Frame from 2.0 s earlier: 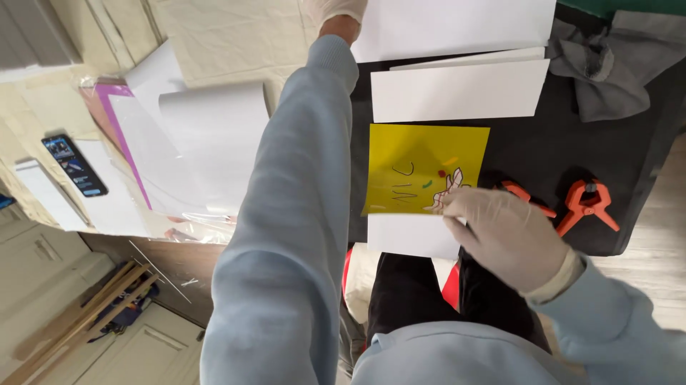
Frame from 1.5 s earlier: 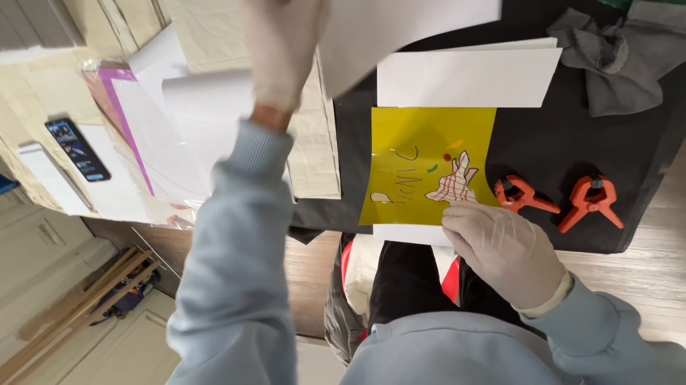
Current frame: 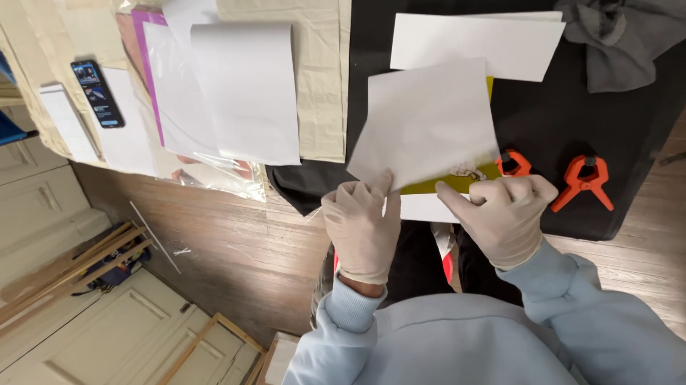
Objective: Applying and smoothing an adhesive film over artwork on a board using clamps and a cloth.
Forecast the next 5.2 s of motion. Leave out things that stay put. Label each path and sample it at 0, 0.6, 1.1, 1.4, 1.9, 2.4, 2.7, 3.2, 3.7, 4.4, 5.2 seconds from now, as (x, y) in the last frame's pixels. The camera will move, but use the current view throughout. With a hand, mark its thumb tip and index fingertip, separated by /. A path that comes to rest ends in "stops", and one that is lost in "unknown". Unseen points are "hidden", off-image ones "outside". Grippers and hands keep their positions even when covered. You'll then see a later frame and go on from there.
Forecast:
white cover sheet: (427, 123) (414, 146) (414, 142) (398, 154) (375, 156) (379, 151) (380, 149) (380, 151) (379, 149) (381, 152) (388, 154)
yellow artwork film: (450, 180) (476, 135) (474, 126) (455, 140) (359, 210) (356, 199) (358, 199) (357, 206) (379, 205) (334, 124) (341, 128)
white backing sheet: (423, 209) (423, 209) (423, 209) (423, 209) (388, 223) (387, 218) (393, 214) (378, 226) (378, 226) (383, 222) (397, 223)
left hand: (390, 187)/(386, 168) (392, 205)/(388, 189) (401, 239)/(388, 222) (402, 235)/(397, 226) (355, 228)/(363, 221) (352, 229)/(344, 221) (338, 230)/(346, 214) (360, 228)/(349, 225) (368, 204)/(365, 201) (366, 206)/(366, 203) (384, 203)/(393, 217)
right hand: (450, 194)/(442, 189) (426, 200)/(434, 186) (435, 206)/(430, 202) (432, 207)/(421, 199) (406, 210)/(395, 207) (402, 210)/(394, 206) (400, 209)/(394, 205) (400, 216)/(394, 210) (393, 220)/(392, 207) (402, 214)/(394, 207) (407, 220)/(393, 210)

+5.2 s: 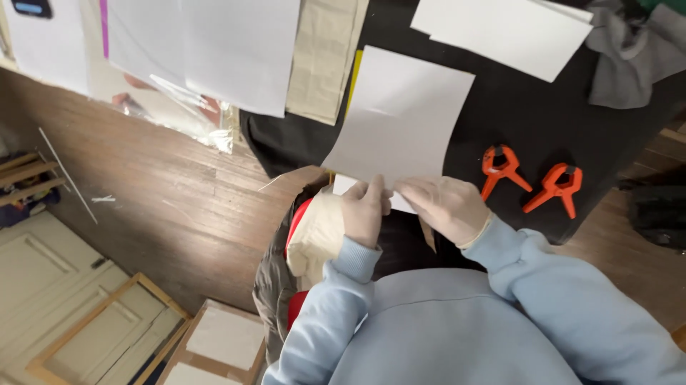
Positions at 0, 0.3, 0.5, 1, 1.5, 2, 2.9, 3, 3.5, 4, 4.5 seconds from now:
yellow artwork film: (355, 77) (353, 65) (353, 60) (340, 181) (477, 78) (342, 182) (343, 186) (344, 186) (465, 76) (474, 68) (471, 80)
white backing sheet: (394, 200) (399, 199) (398, 199) (403, 201) hidden hidden hidden hidden (335, 167) stops
grey cloth: (630, 56) (630, 56) (630, 56) (630, 56) (640, 27) (434, 86) (429, 91) (425, 71) (385, 94) (389, 62) (370, 110)
left hand: (382, 176)/(388, 194) (378, 178)/(387, 194) (378, 177)/(387, 195) (384, 181)/(391, 198) (379, 187)/(386, 203) (384, 187)/(390, 205) (385, 187)/(390, 205) (388, 187)/(391, 206) stops
right hand: (413, 198)/(402, 184) (421, 168)/(422, 144) (440, 120)/(460, 72) (433, 122)/(444, 71) (631, 65)/(666, 17) (452, 103)/(442, 77) (437, 99)/(425, 94) (433, 81)/(423, 75) (398, 93)/(388, 90) (396, 72)/(386, 65) (370, 110)/(367, 103)

